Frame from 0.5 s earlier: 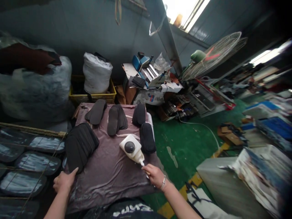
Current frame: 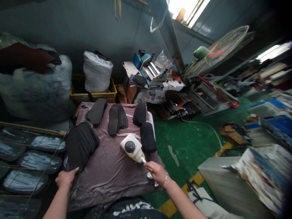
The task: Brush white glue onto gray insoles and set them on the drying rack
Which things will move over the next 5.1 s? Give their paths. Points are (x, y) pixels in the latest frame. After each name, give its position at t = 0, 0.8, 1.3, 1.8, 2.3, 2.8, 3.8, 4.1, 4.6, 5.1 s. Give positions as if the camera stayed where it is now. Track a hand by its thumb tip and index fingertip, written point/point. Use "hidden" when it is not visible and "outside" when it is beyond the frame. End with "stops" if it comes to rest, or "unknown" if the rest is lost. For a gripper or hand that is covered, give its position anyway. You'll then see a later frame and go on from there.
small wooden-handled glue brush: (146, 163) (151, 160) (151, 163) (158, 165) (126, 175) (121, 171) (121, 182) (112, 185) (106, 189) (108, 184)
gray insole: (75, 152) (76, 153) (74, 167) (103, 182) (109, 180) (115, 171) (104, 181) (102, 183) stops
left hand: (78, 166)/(66, 173) (79, 167)/(70, 170) (72, 182)/(73, 179) (101, 194)/(99, 188) (105, 188)/(102, 187) (102, 187)/(101, 187) (95, 201)/(94, 198) (92, 208)/(92, 204) (92, 205)/(93, 200) (90, 208)/(92, 200)
right hand: (148, 168)/(143, 166) (154, 160)/(153, 159) (153, 165)/(152, 163) (163, 167)/(161, 165) (129, 172)/(126, 175) (122, 175)/(120, 172) (124, 181)/(121, 178) (114, 182)/(112, 187) (104, 187)/(104, 187) (108, 185)/(107, 183)

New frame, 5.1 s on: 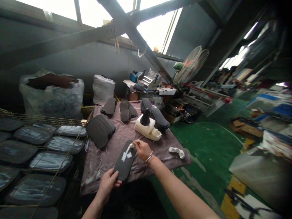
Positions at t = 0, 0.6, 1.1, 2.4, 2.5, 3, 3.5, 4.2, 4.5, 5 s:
small wooden-handled glue brush: (135, 144) (137, 144) (132, 158) (130, 161) (136, 152) (131, 163) (130, 169) (133, 151) (131, 149) (126, 160)
right hand: (135, 143)/(133, 145) (138, 141)/(137, 144) (134, 157)/(132, 160) (132, 158)/(131, 163) (138, 150)/(135, 152) (133, 164)/(130, 164) (132, 172)/(129, 173) (133, 154)/(130, 152) (130, 152)/(128, 151) (129, 156)/(128, 161)

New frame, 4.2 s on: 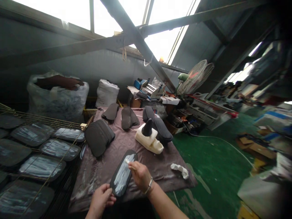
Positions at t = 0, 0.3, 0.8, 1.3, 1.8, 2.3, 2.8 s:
small wooden-handled glue brush: (131, 165) (129, 162) (123, 175) (127, 169) (137, 157) (134, 159) (137, 166)
right hand: (131, 168)/(128, 166) (128, 165)/(125, 163) (127, 171)/(124, 176) (129, 167)/(126, 171) (138, 160)/(135, 157) (133, 164)/(130, 161) (137, 170)/(134, 167)

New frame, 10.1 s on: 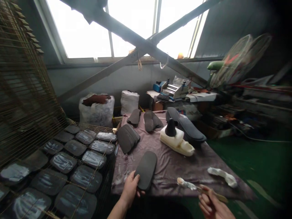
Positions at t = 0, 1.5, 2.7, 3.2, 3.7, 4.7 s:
small wooden-handled glue brush: hidden (150, 176) (151, 183) (157, 170) (162, 163) (150, 173)
left hand: (139, 174)/(138, 170) (142, 182)/(138, 178) (141, 181)/(138, 180) stops

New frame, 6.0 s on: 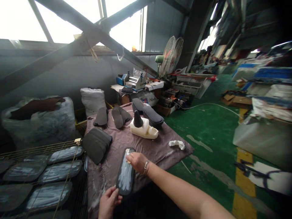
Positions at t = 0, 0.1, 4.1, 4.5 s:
small wooden-handled glue brush: (129, 157) (125, 174) (146, 165) (167, 137)
right hand: (128, 162)/(127, 162) (126, 176)/(125, 175) (151, 163)/(148, 163) (170, 136)/(166, 137)

